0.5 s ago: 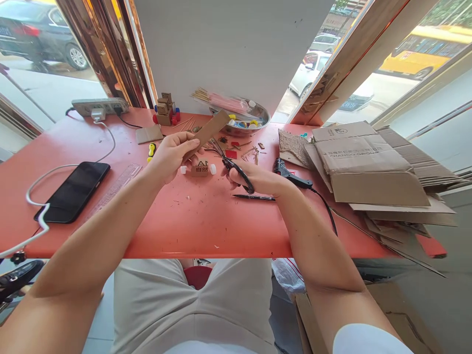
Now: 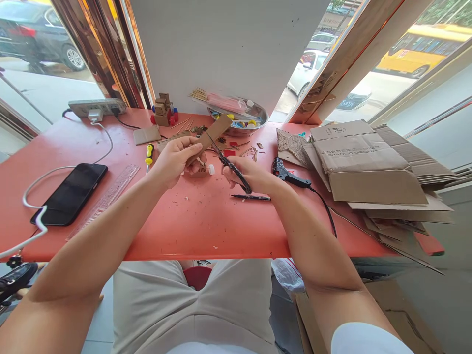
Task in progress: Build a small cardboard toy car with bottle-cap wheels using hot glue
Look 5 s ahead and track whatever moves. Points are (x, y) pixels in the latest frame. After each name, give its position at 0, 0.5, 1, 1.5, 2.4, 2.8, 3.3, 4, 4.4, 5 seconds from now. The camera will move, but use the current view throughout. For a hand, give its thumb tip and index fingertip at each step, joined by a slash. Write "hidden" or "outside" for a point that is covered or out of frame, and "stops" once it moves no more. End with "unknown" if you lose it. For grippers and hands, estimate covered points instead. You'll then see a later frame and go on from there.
narrow cardboard strip: (208, 137) (224, 153) (218, 166) (212, 167) (226, 162) (221, 166) (216, 171) (213, 158) (217, 167) (222, 167)
black scissors: (228, 163) (245, 146) (234, 155) (220, 179) (245, 148) (245, 154) (239, 165) (248, 150) (241, 152) (244, 152)
left hand: (206, 146)/(198, 149) (233, 161)/(225, 171) (223, 157)/(224, 172) (212, 152)/(219, 165) (230, 159)/(228, 168) (231, 165)/(224, 171) (229, 161)/(221, 169) (227, 150)/(210, 150) (227, 162)/(211, 159) (234, 158)/(214, 159)
right hand: (213, 171)/(228, 174) (212, 160)/(227, 151) (213, 164)/(233, 159) (224, 171)/(220, 178) (214, 155)/(232, 155) (210, 159)/(231, 158) (211, 168)/(222, 163) (216, 149)/(231, 156) (211, 157)/(217, 161) (214, 156)/(219, 161)

